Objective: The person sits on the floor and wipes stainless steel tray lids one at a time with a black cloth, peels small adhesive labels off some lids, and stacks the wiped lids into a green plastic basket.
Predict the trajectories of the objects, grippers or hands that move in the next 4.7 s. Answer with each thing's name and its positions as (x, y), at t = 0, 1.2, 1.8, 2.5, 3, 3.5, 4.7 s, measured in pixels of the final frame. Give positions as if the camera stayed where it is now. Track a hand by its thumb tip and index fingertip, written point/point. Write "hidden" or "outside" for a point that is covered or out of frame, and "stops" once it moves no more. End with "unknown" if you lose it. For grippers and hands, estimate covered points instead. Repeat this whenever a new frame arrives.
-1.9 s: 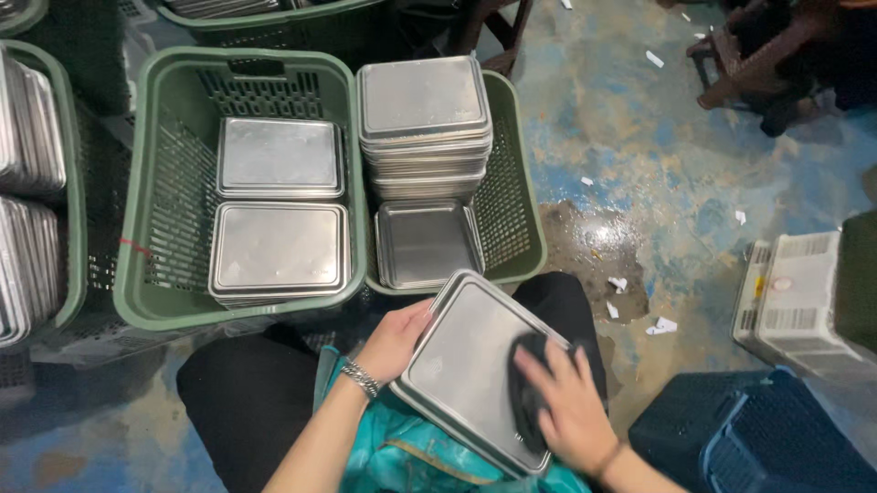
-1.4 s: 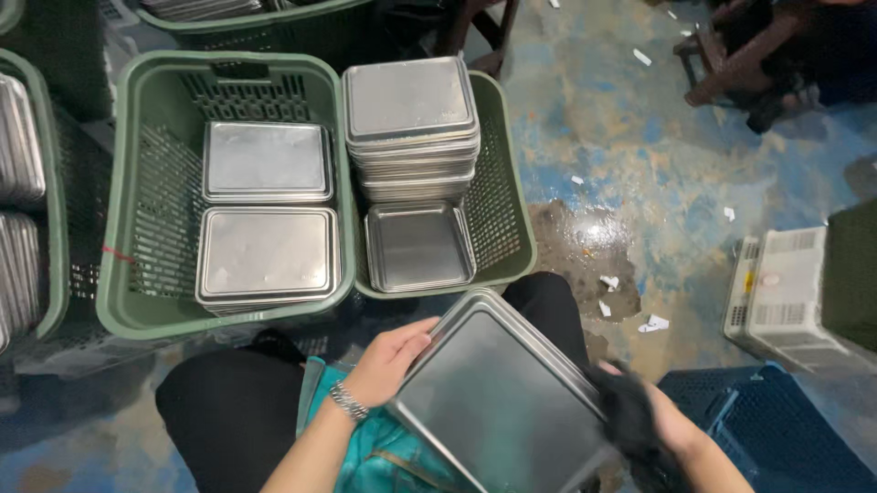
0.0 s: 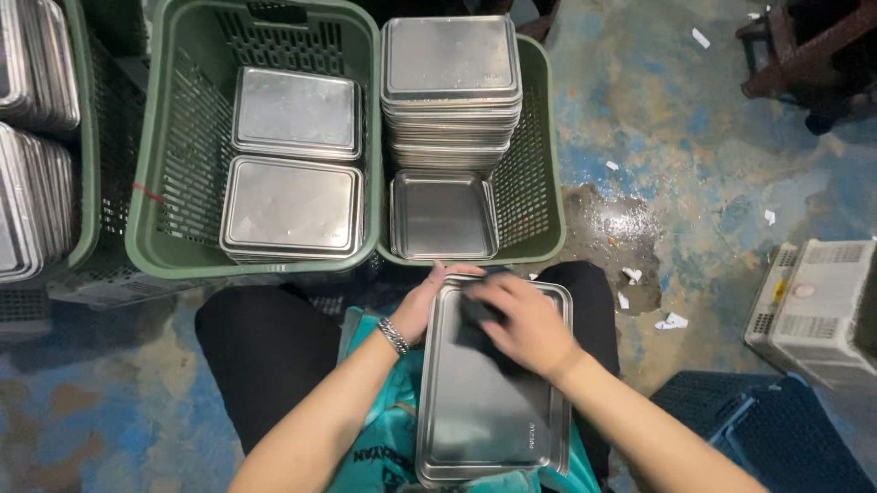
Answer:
black cloth: (482, 301) (447, 380) (463, 345) (476, 368) (469, 387) (462, 381) (490, 370)
stainless steel tray lid: (493, 381) (259, 157) (295, 208) (283, 217) stops
stainless steel tray lid: (443, 215) (443, 215) (443, 215) (464, 200) (476, 222) (472, 216) (581, 197)
left hand: (439, 260)/(477, 275) (273, 230)/(282, 173) (385, 179)/(380, 177) (516, 210)/(503, 201) (468, 218)/(438, 208) (472, 262)/(474, 257) (544, 199)/(533, 180)
right hand: (490, 333)/(479, 303) (464, 384)/(444, 367) (463, 333)/(450, 319) (473, 351)/(460, 339) (462, 365)/(451, 351) (458, 361)/(447, 348) (493, 388)/(467, 364)

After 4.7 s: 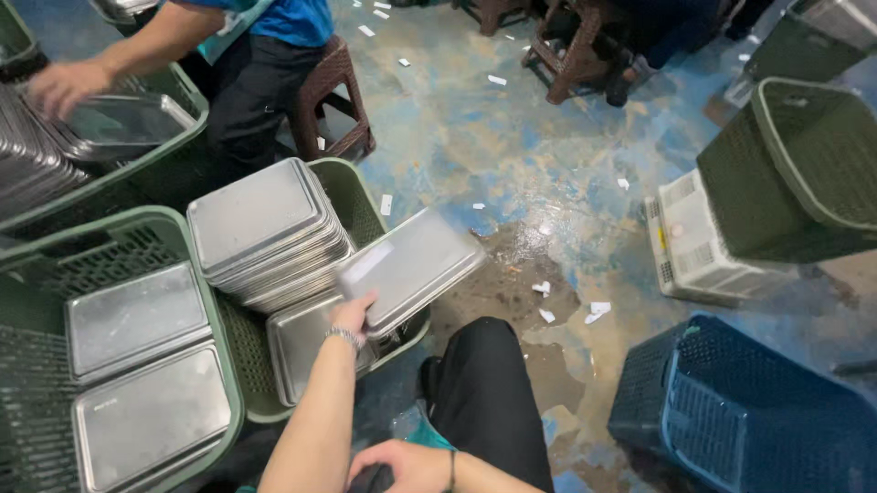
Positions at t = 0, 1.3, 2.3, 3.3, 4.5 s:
black cloth: (373, 479) (398, 427) outside (354, 426) outside
stainless steel tray lid: (410, 270) outside outside outside (401, 471)
small white adhesive label: (367, 263) (368, 427) hidden hidden hidden
left hand: (374, 289)/(360, 278) (329, 435)/(338, 415) (238, 429)/(301, 409) (274, 421)/(316, 406) (300, 398)/(336, 382)
right hand: outside/(351, 486) (377, 376)/(393, 361) outside (368, 444)/(349, 430) outside

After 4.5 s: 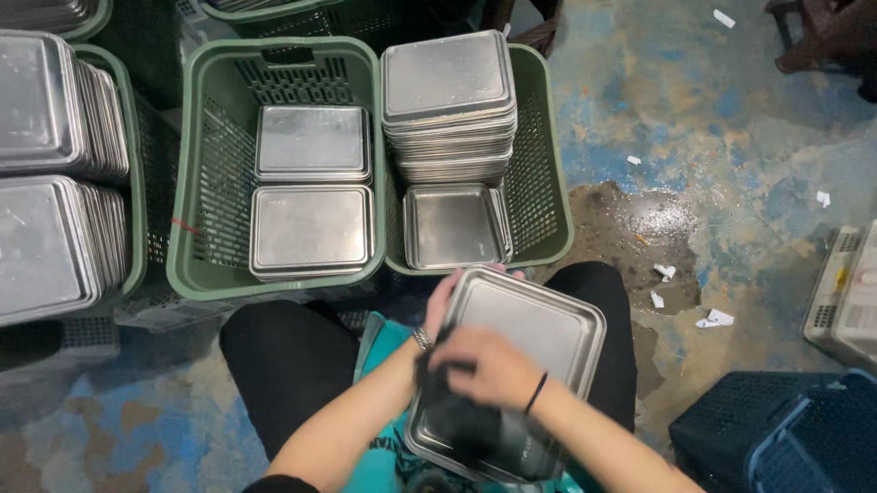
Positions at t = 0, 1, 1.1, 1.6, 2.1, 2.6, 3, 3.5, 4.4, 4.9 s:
black cloth: (459, 408) (627, 455) (583, 454) (514, 370) (508, 352) (506, 349) (513, 337) (527, 375) (542, 401) (542, 442)
stainless steel tray lid: (507, 370) (493, 369) (491, 367) (473, 369) (478, 372) (476, 377) (479, 382) (466, 369) (525, 318) (569, 350)
small white adhesive label: hidden (477, 323) (479, 324) (475, 319) (472, 321) (469, 322) (474, 331) (474, 327) (502, 314) (531, 375)
left hand: (461, 267)/(499, 268) (450, 262)/(468, 276) (444, 268)/(466, 276) (446, 271)/(460, 280) (450, 272)/(460, 277) (451, 276)/(459, 287) (452, 283)/(458, 293) (453, 277)/(458, 287) (457, 298)/(469, 295) (505, 327)/(505, 345)
right hand: (459, 377)/(448, 363) (639, 426)/(640, 425) (579, 435)/(578, 419) (500, 344)/(500, 328) (491, 347)/(493, 340) (494, 346)/(496, 339) (507, 343)/(497, 330) (513, 355)/(514, 330) (548, 362)/(547, 323) (524, 416)/(526, 391)

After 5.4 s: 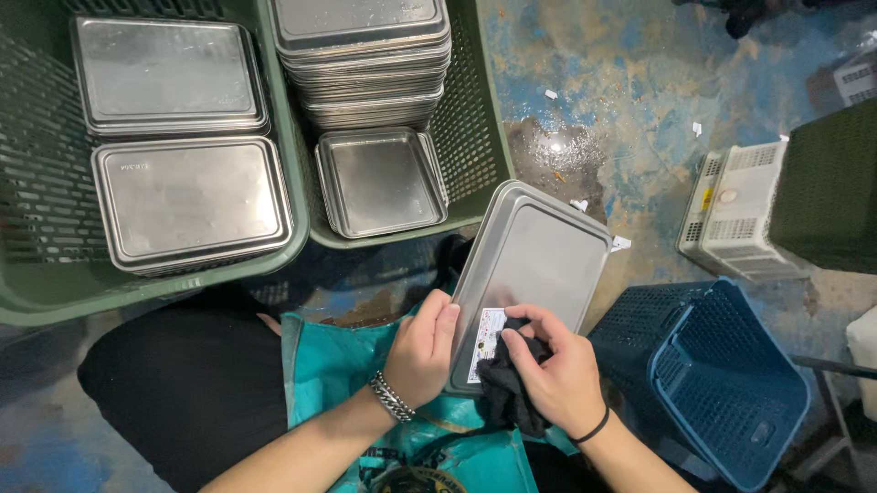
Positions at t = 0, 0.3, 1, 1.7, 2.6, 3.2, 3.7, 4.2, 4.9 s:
black cloth: (510, 383) (508, 383) (505, 384) (497, 389) (504, 381) (495, 387) (502, 381) (494, 386) (492, 388)
right hand: (508, 339)/(512, 310) (508, 327)/(513, 311) (512, 327)/(514, 311) (503, 330)/(504, 322) (516, 329)/(510, 316) (506, 331)/(503, 328) (518, 327)/(511, 315) (510, 334)/(505, 322) (507, 331)/(501, 327)

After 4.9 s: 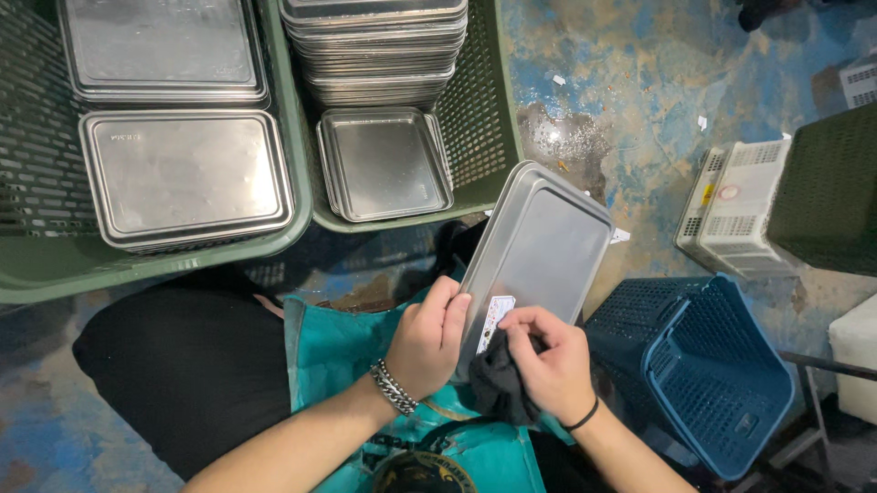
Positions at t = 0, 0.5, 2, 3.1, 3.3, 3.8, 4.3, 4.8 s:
black cloth: (500, 379) (508, 373) (509, 363) (501, 362) (493, 366) (495, 347) stops
stainless steel tray lid: (534, 267) (535, 264) (532, 259) (521, 256) (514, 247) (508, 245) stops
small white adhesive label: (493, 322) (492, 326) (492, 318) (488, 314) (480, 312) (477, 312) (476, 302) (476, 305)
left hand: (464, 298)/(462, 304) (463, 298)/(462, 304) (465, 296)/(462, 304) (465, 297)/(460, 298) (455, 282)/(451, 285) (454, 283)/(450, 287) (451, 275)/(447, 277) (453, 278)/(449, 279)
right hand: (517, 323)/(511, 318) (527, 315)/(517, 303) (513, 304)/(523, 289) (505, 297)/(515, 295) (498, 307)/(505, 298) (496, 286)/(502, 283) (489, 297)/(493, 288) (491, 285)/(498, 280)

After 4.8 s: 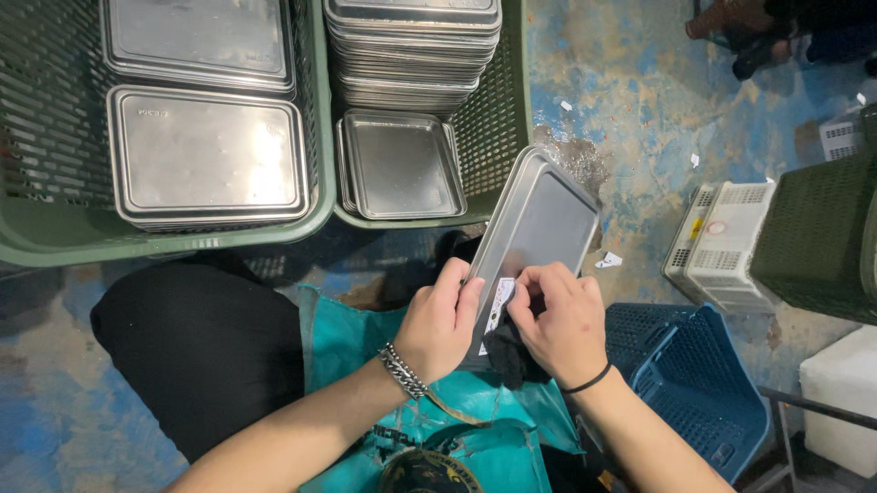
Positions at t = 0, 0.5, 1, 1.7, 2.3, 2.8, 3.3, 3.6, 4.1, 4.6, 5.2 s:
black cloth: (510, 352) (514, 342) (506, 360) (498, 390) (641, 319) (681, 348) (465, 323) (519, 249) (460, 252) (437, 250) (440, 329)
stainless steel tray lid: (534, 251) (525, 247) (524, 263) (506, 260) (507, 285) (513, 290) (521, 310) (501, 313) (174, 128) (219, 133) (216, 145)
small white adhesive label: (497, 310) (498, 305) (490, 315) (469, 340) (651, 277) (621, 257) stops
left hand: (479, 281)/(473, 282) (474, 271)/(470, 274) (471, 272)/(464, 277) (448, 254)/(444, 262) (438, 257)/(435, 267) (437, 259)/(435, 269) (429, 283)/(457, 266) (437, 273)/(448, 266) (174, 188)/(165, 196) (284, 189)/(268, 155) (412, 321)/(412, 300)
right hand: (514, 292)/(522, 287) (513, 295)/(520, 279) (514, 304)/(508, 300) (501, 348)/(502, 350) (713, 295)/(714, 295) (719, 317)/(719, 295) (468, 327)/(457, 271) (553, 239)/(548, 214) (486, 215)/(447, 210) (461, 229)/(438, 223) (458, 321)/(453, 301)

